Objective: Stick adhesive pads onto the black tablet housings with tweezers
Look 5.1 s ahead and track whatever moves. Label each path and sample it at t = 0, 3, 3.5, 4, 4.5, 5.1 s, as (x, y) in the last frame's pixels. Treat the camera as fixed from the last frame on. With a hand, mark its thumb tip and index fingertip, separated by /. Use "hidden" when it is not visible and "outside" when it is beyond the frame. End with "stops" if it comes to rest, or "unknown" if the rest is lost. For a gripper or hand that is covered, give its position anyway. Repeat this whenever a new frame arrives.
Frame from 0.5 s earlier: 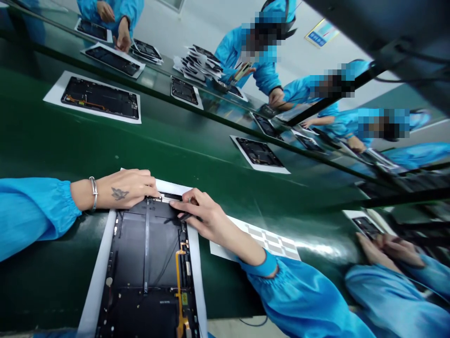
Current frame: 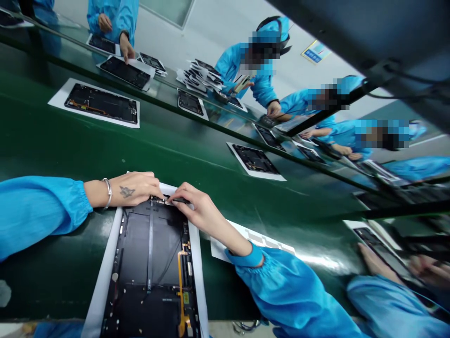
black tweezers: (180, 200) (317, 254) (306, 254) (305, 255) (318, 225) (194, 182)
black tablet housing on white sheet: (150, 270) (208, 112) stops
black tablet housing on white sheet: hidden (162, 234) (160, 252) (160, 252) (151, 267) (151, 266)
small adhesive pad: hidden hidden hidden hidden (272, 224) (174, 200)
white backing sheet of adhesive pads: (253, 244) (253, 244) (256, 238) (259, 243) (219, 249) (219, 249)
left hand: (151, 193)/(162, 201) (183, 327)/(232, 300) (241, 271)/(259, 267) (245, 273)/(260, 271) (188, 199)/(189, 197) (159, 196)/(158, 201)
right hand: (173, 202)/(166, 205) (320, 251)/(291, 245) (306, 251)/(285, 251) (296, 251)/(281, 253) (338, 218)/(304, 221) (189, 176)/(188, 190)

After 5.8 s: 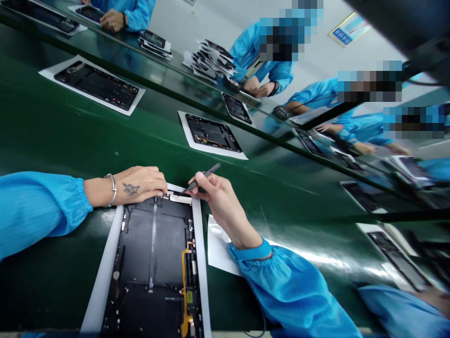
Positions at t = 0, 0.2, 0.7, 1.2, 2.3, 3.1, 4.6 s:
black tweezers: (200, 179) (200, 180) (201, 178) (200, 184) (196, 192) (212, 213) (216, 189)
right hand: (194, 172)/(193, 185) (194, 172)/(192, 185) (193, 171)/(192, 185) (191, 180)/(185, 186) (183, 190)/(177, 194) (196, 211)/(187, 208) (209, 182)/(202, 190)

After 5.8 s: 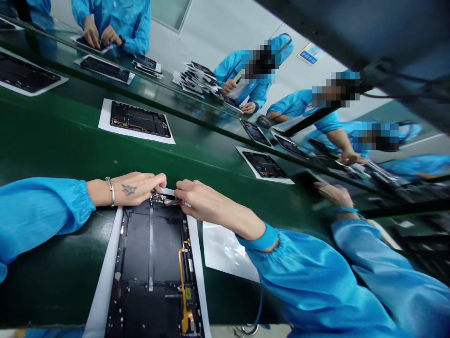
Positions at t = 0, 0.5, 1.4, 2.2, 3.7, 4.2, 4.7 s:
black tweezers: (171, 196) (192, 214) (182, 207) (207, 198) (284, 191) (353, 236) (310, 250)
black tablet housing on white sheet: (154, 267) (157, 266) (158, 268) (156, 258) (178, 107) stops
left hand: (147, 191)/(160, 192) (147, 190)/(159, 194) (146, 190)/(159, 195) (151, 188)/(152, 185) unknown
right hand: (183, 199)/(180, 206) (196, 214)/(177, 211) (178, 206)/(168, 209) (200, 197)/(195, 201) (277, 185)/(258, 183) (358, 228)/(317, 217) (312, 248)/(287, 244)

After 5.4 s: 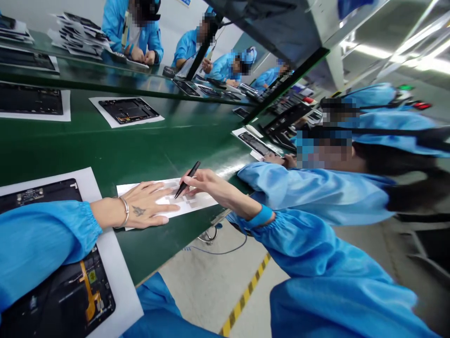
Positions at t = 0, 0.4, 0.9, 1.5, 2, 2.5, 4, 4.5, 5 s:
black tweezers: (187, 180) (194, 183) (127, 160) (80, 173) (81, 172) (80, 172) (71, 190) (70, 189) (100, 171)
black tablet housing on white sheet: (53, 268) (53, 268) (50, 288) (61, 286) stops
small adhesive pad: hidden hidden (110, 186) (80, 199) (82, 199) (81, 199) (77, 201) (77, 200) (83, 198)
white backing sheet of adhesive pads: (167, 200) (169, 200) (161, 214) stops
left hand: (166, 220)/(178, 210) (168, 222)/(179, 212) (55, 194)/(62, 192) (55, 206)/(63, 209) (56, 206)/(63, 208) (55, 205)/(63, 208) (53, 207)/(62, 208) (51, 208)/(61, 210) (49, 209)/(69, 205)
right hand: (181, 178)/(181, 187) (189, 179)/(188, 185) (118, 155)/(119, 169) (66, 171)/(85, 184) (67, 171)/(87, 184) (64, 173)/(87, 183) (57, 197)/(60, 202) (53, 196)/(62, 201) (87, 171)/(97, 179)

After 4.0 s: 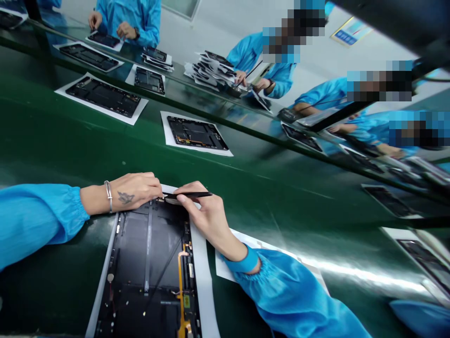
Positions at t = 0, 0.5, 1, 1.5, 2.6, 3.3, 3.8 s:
black tweezers: (188, 194) (188, 193) (214, 189) (213, 189) (185, 189) (166, 193) (183, 217)
left hand: (158, 196)/(160, 200) (156, 196)/(158, 200) (153, 195)/(165, 199) (154, 196)/(164, 199) (156, 197)/(170, 197) (146, 192)/(161, 201) (149, 192)/(161, 201)
right hand: (178, 195)/(172, 198) (177, 193)/(171, 197) (206, 184)/(200, 191) (206, 184)/(198, 191) (183, 190)/(176, 194) (177, 197)/(172, 202) (190, 214)/(172, 207)

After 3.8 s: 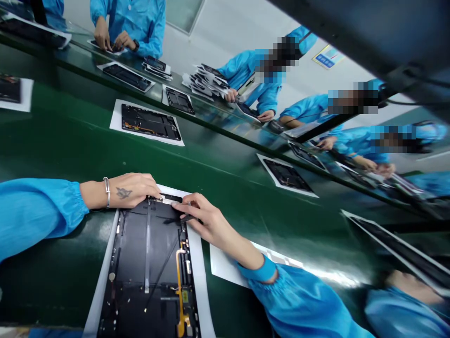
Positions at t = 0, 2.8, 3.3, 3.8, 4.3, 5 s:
black tweezers: (181, 218) (360, 258) (322, 249) (300, 241) (299, 243) (297, 244)
black tablet housing on white sheet: (150, 269) (155, 109) stops
black tablet housing on white sheet: hidden hidden (130, 164) (161, 235) (169, 253) (169, 253)
right hand: (187, 215)/(171, 208) (356, 245)/(325, 232) (316, 245)/(289, 237) (292, 240)/(277, 239) (290, 241)/(275, 243) (290, 243)/(275, 248)

